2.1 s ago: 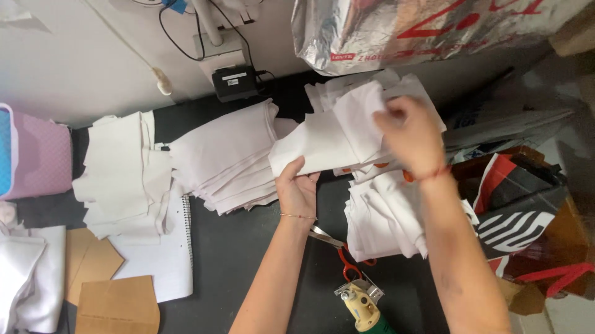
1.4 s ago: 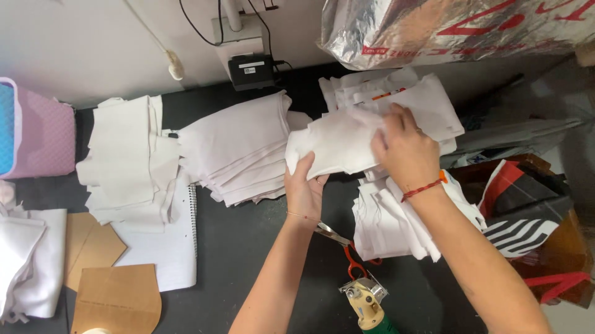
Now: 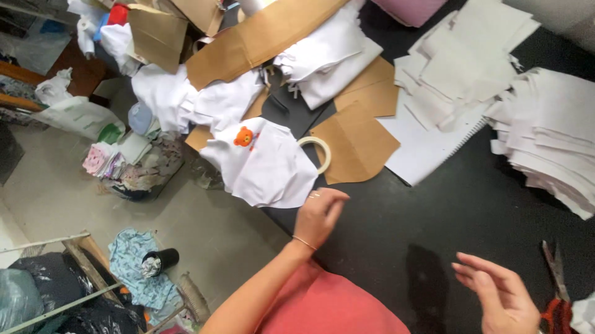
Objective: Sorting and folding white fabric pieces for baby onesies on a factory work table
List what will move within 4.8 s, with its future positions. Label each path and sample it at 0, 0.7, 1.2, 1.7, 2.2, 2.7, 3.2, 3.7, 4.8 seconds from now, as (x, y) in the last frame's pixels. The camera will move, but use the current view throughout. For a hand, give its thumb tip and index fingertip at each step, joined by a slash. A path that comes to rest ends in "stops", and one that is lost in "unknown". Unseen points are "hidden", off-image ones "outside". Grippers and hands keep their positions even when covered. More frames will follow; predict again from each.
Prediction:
brown cardboard pocket-shaped pattern: (355, 145) (355, 145) (354, 141) (367, 94) (363, 103) stops
small angular white fabric panel: (279, 169) (255, 157) (252, 154) (252, 154) (259, 158) (278, 174) (277, 179) (261, 180) (260, 161)
plain white rounded onesie panel: (284, 176) (260, 166) (262, 167) (262, 167) (259, 166) (277, 184) (274, 186) (260, 183) (253, 168)
left hand: (342, 202)/(347, 200) (238, 165)/(235, 162) (256, 185)/(258, 167) (233, 163)/(228, 143) (233, 160)/(241, 153) (266, 173)/(283, 165) (240, 170)/(253, 158) (224, 161)/(236, 150) (208, 153)/(209, 139)

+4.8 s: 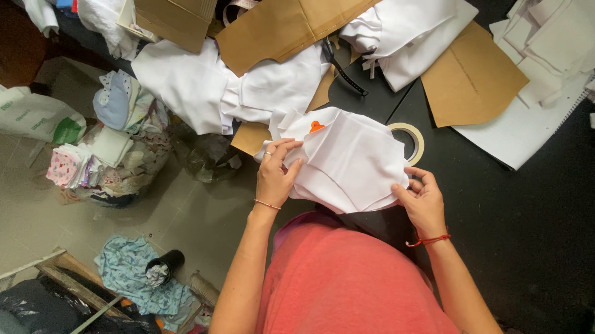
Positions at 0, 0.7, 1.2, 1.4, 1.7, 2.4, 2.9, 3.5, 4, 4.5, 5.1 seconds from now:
small angular white fabric panel: (353, 161) (354, 165) (356, 166) (356, 166) (358, 163) (521, 246) (508, 240) (523, 234) (511, 228) outside outside
plain white rounded onesie panel: (344, 171) (345, 174) (347, 176) (347, 176) (348, 173) (506, 254) (496, 248) (508, 239) (508, 239) (508, 239) (497, 236)
white onesie panel with orange bear print: (320, 132) (320, 138) (320, 138) (320, 137) (322, 137) (477, 204) (468, 203) (477, 201) stops
plain white onesie panel with neckline: (297, 172) (296, 171) (295, 171) (295, 171) (298, 168) (453, 228) (458, 219) (488, 215) stops
left hand: (299, 162)/(301, 144) (293, 160)/(288, 157) (268, 159)/(255, 150) (278, 155)/(267, 153) (278, 152)/(270, 156) (422, 205)/(412, 203) (426, 197)/(428, 194) (466, 235)/(485, 220) (502, 241)/(490, 230) (453, 245)/(475, 232) (431, 214)/(431, 202)
right hand: (395, 187)/(407, 169) (399, 186)/(404, 172) (406, 189)/(418, 174) (394, 187)/(405, 181) (389, 183)/(394, 183) (559, 275)/(566, 264) (541, 270)/(557, 263) (484, 244)/(493, 228) (478, 250)/(506, 225) outside (551, 223)/(550, 215)

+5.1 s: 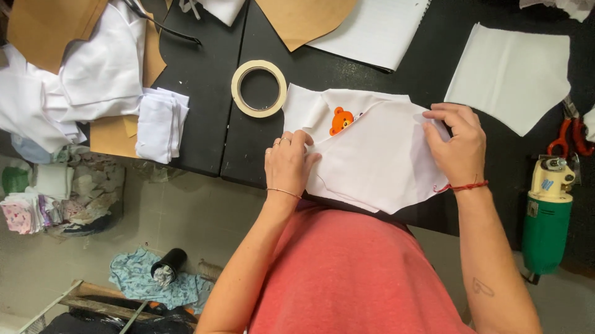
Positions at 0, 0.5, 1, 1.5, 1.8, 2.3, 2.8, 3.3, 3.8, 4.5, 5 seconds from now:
plain white rounded onesie panel: (381, 158) (395, 178) (452, 155) (402, 165) (418, 171) stops
white onesie panel with orange bear print: (346, 122) (346, 122) (346, 122) (346, 122) (359, 127) (369, 115) (411, 175) (402, 172) (404, 166) (440, 161) (413, 168)
left hand: (316, 156)/(306, 144) (352, 205)/(351, 199) (364, 162)/(359, 178) (316, 148)/(319, 134) (335, 125)/(323, 118) (319, 110)/(353, 88) (342, 162)/(369, 145) (353, 179)/(345, 144) (348, 171)/(346, 148) (350, 158)/(343, 161) (345, 172)/(338, 167)
right hand: (429, 125)/(424, 118) (421, 169)/(420, 159) (507, 210)/(512, 211) (414, 208)/(412, 206) (412, 150)/(409, 144) (410, 173)/(417, 155) (494, 173)/(445, 151) (461, 176)/(466, 162) (441, 176)/(461, 156) (510, 173)/(511, 173) (475, 193)/(480, 190)

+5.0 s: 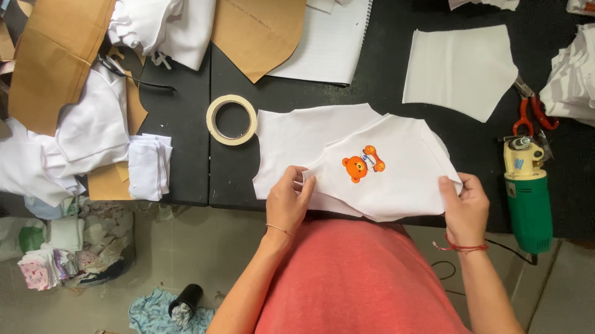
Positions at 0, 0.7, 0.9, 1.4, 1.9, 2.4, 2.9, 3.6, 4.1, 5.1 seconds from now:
white onesie panel with orange bear print: (381, 167) (404, 158) (380, 169) (377, 171) (378, 171) (381, 170) (388, 169) (378, 168) stops
left hand: (314, 181)/(308, 177) (316, 153)/(314, 156) (311, 176)/(306, 174) (308, 178)/(301, 176) (322, 171)/(321, 160) (348, 151)/(344, 149) (378, 138)/(381, 135) (390, 135)/(410, 132) (336, 182)/(325, 151) (389, 216)/(380, 211)
right hand: (445, 181)/(451, 178) (484, 170)/(491, 171) (448, 186)/(450, 183) (436, 198)/(444, 194) (436, 175)/(442, 166) (442, 159)/(443, 158) (439, 153)/(453, 140) (386, 168)/(395, 146) (421, 150)/(433, 129) (453, 148)/(452, 145)

